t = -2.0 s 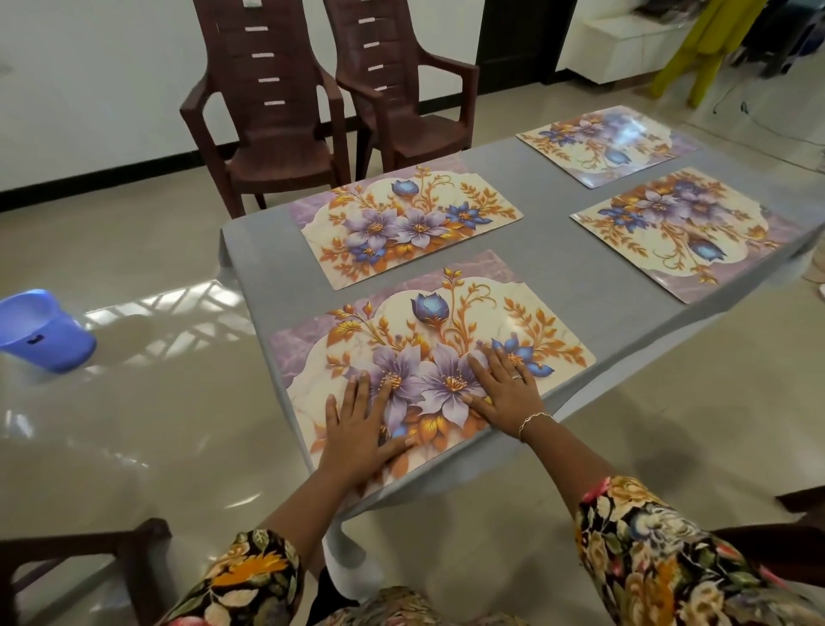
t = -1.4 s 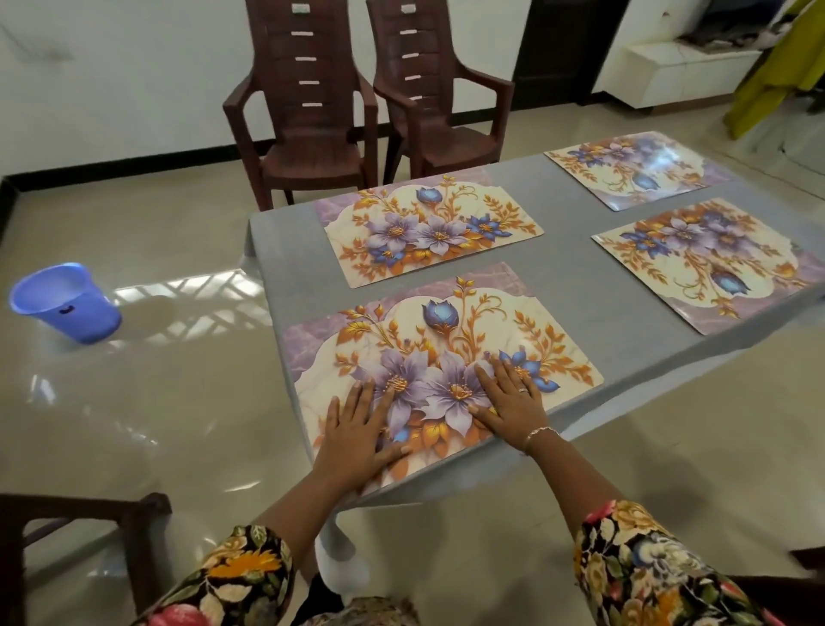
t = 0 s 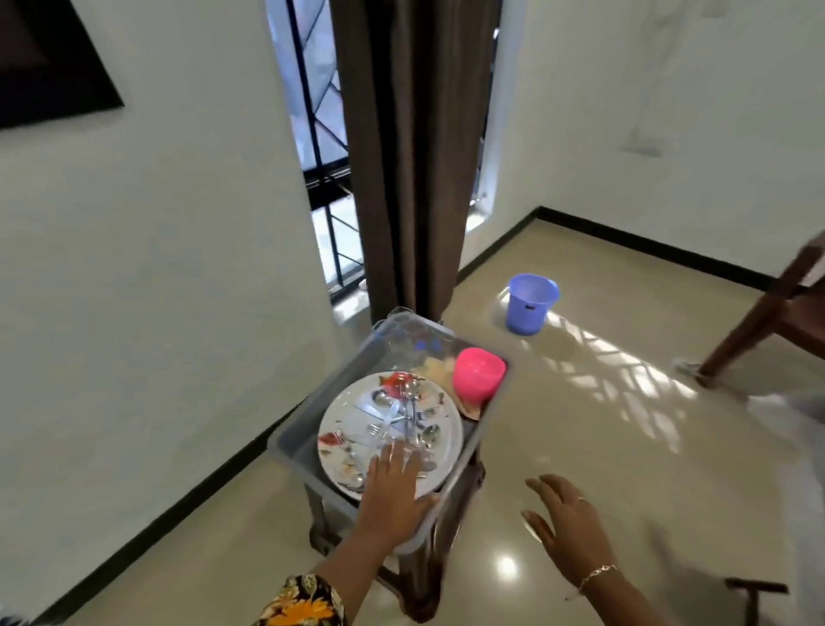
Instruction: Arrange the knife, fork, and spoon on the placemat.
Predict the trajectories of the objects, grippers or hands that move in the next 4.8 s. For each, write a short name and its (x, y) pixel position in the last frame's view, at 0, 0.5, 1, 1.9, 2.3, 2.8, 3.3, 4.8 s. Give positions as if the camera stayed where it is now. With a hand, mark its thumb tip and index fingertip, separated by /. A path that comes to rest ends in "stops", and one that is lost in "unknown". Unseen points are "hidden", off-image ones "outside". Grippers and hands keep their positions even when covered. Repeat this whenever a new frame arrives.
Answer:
left hand: (441, 492)/(419, 446) (365, 463)/(348, 436) (339, 453)/(333, 444) (391, 505)/(381, 480) (388, 463)/(366, 448) (362, 418)/(365, 416) (372, 462)/(378, 448) (312, 417)/(315, 404)
right hand: (521, 497)/(530, 505) (462, 477)/(460, 462) (411, 436)/(406, 431) (399, 464)/(401, 453) (397, 437)/(395, 430) (396, 416)/(391, 411) (402, 394)/(400, 390) (389, 418)/(387, 419)

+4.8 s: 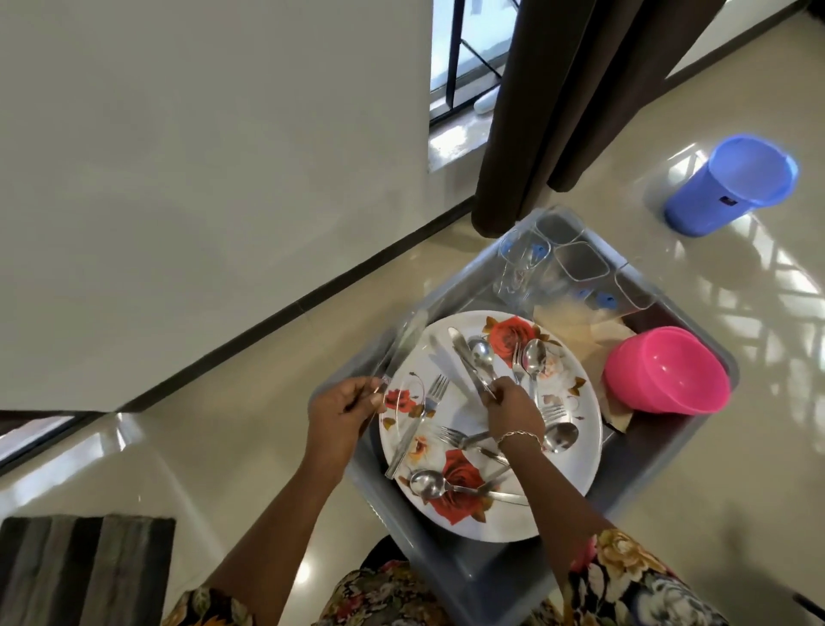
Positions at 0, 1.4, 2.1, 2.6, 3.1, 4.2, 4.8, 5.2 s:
silver table knife: (474, 365) hidden hidden hidden outside hidden hidden hidden

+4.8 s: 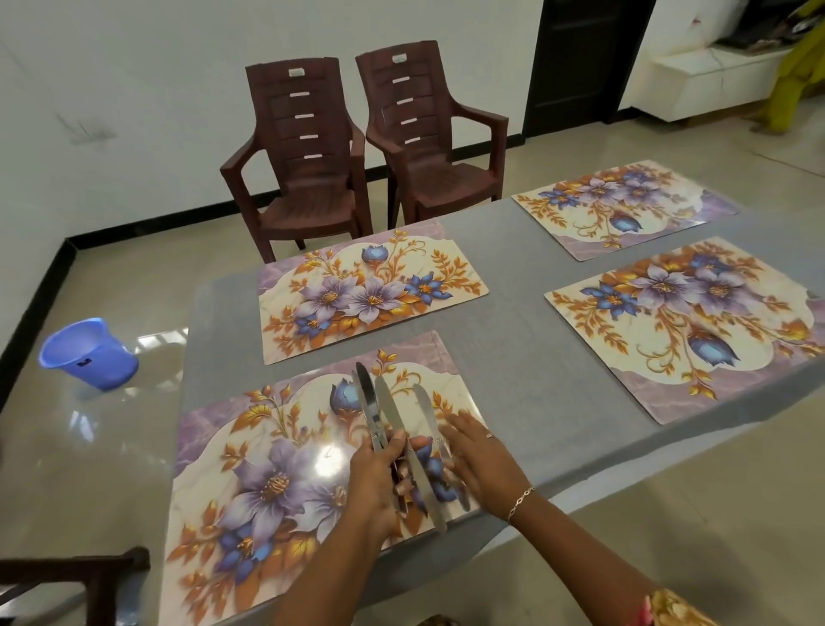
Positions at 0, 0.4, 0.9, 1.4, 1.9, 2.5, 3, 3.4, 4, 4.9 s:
silver table knife: (411, 458) (551, 423) (729, 340) (783, 302) (768, 298) (782, 288) stops
silver table knife: (373, 416) (512, 392) (642, 322) (668, 286) (699, 276) (815, 270) outside outside outside (660, 92)
silver table knife: (367, 418) (508, 392) (640, 319) (670, 283) (703, 273) (803, 261) outside outside outside (672, 99)
left hand: (397, 432)/(413, 440) (547, 409)/(547, 412) (663, 327)/(678, 338) (691, 291)/(701, 300) (727, 277)/(736, 283) (816, 262)/outside outside outside outside (668, 102)/(687, 95)
right hand: (436, 450)/(434, 422) (556, 436)/(557, 440) (743, 372)/(742, 357) (811, 318)/(799, 313) (794, 344)/(786, 323) outside outside outside outside (674, 96)/(679, 96)

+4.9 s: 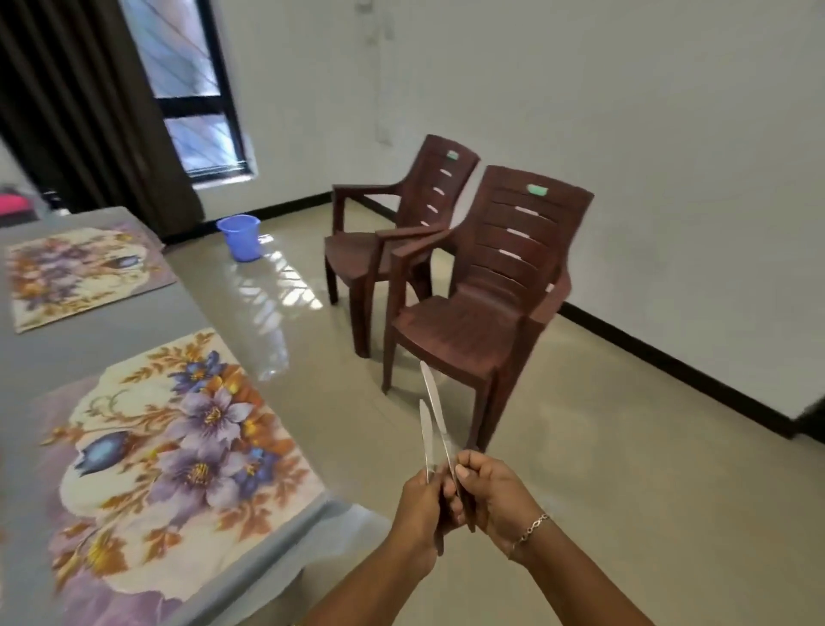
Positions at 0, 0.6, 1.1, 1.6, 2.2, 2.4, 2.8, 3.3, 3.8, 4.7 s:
silver table knife: (443, 436) (346, 298) (193, 314) (157, 376) (150, 387) (147, 389) (145, 393) (145, 393) hidden hidden
silver table knife: (429, 465) (347, 317) (199, 350) (129, 396) (138, 393) (137, 393) (160, 312) (194, 227) (150, 196) (84, 213)
left hand: (443, 468)/(451, 494) (352, 324)/(370, 321) (212, 353)/(226, 342) (144, 408)/(156, 387) (146, 405)/(157, 388) (145, 404)/(157, 388) (155, 323)/(154, 314) (199, 238)/(212, 235) (157, 208)/(170, 206) (95, 221)/(97, 213)
right hand: (455, 473)/(442, 478) (360, 311)/(356, 309) (239, 316)/(224, 311) (192, 351)/(175, 357) (185, 370)/(158, 370) (185, 372)/(158, 373) (162, 322)/(177, 324) (206, 240)/(210, 241) (163, 208)/(167, 211) (104, 222)/(88, 224)

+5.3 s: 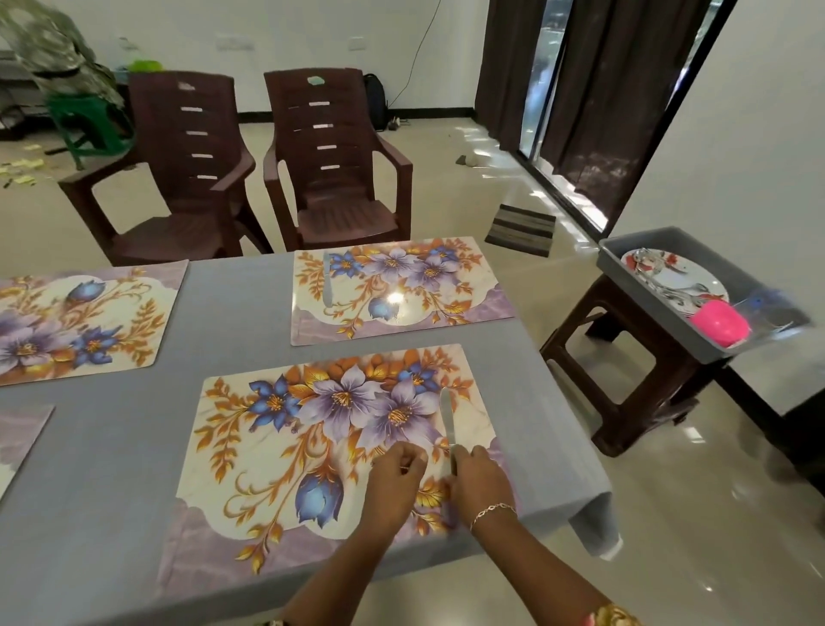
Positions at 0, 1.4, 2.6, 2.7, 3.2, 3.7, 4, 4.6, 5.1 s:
silver table knife: (450, 432) (464, 456) hidden hidden hidden hidden hidden hidden hidden
bunch of silver forks: hidden hidden hidden hidden hidden (656, 272) (667, 269) (667, 286) (672, 273)
silver spoon: hidden hidden hidden hidden hidden hidden (692, 281) (698, 285) (714, 269)
left hand: (420, 452)/(424, 454) (535, 462)/(538, 459) (759, 298)/(767, 300) (754, 291)/(765, 291) (690, 257)/(693, 257) (659, 274)/(644, 267) (665, 265)/(660, 266) (663, 280)/(665, 283) (674, 270)/(674, 270)
right hand: (440, 482)/(451, 443) (552, 513)/(540, 485) (816, 329)/(791, 315) (808, 312)/(783, 300) (739, 274)/(724, 268) (707, 272)/(694, 278) (702, 284)/(693, 283) (721, 290)/(713, 294) (724, 293)/(716, 294)

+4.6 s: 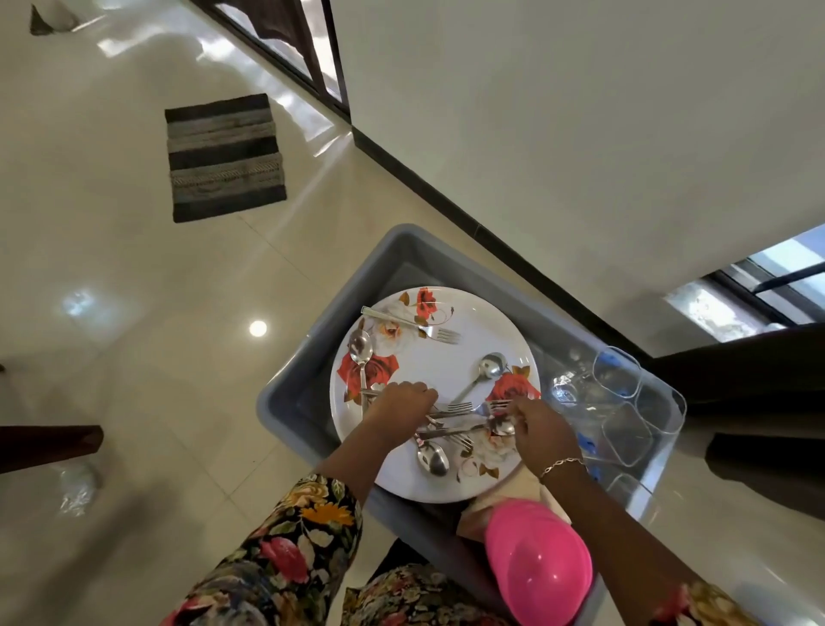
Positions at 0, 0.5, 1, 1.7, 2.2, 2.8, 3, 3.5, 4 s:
bunch of silver forks: (432, 412) (429, 385) (413, 395) (412, 396) (382, 388) (383, 344) (417, 324) (420, 339) (393, 541)
silver spoon: (480, 428) (495, 385) (494, 383) (497, 390) (449, 403) (449, 403) (449, 403) (449, 403) hidden
left hand: (420, 404)/(427, 395) (430, 379)/(432, 362) (427, 392)/(412, 367) (428, 399)/(427, 389) (385, 389)/(386, 374) (384, 347)/(385, 320) (399, 324)/(418, 286) (404, 338)/(406, 318) (427, 559)/(431, 580)
right hand: (521, 415)/(510, 408) (527, 417)/(514, 409) (517, 422)/(505, 413) (514, 431)/(501, 423) (496, 417)/(483, 409) (480, 424)/(468, 412) (486, 422)/(473, 406) (501, 428)/(485, 413) (470, 446)/(455, 457)

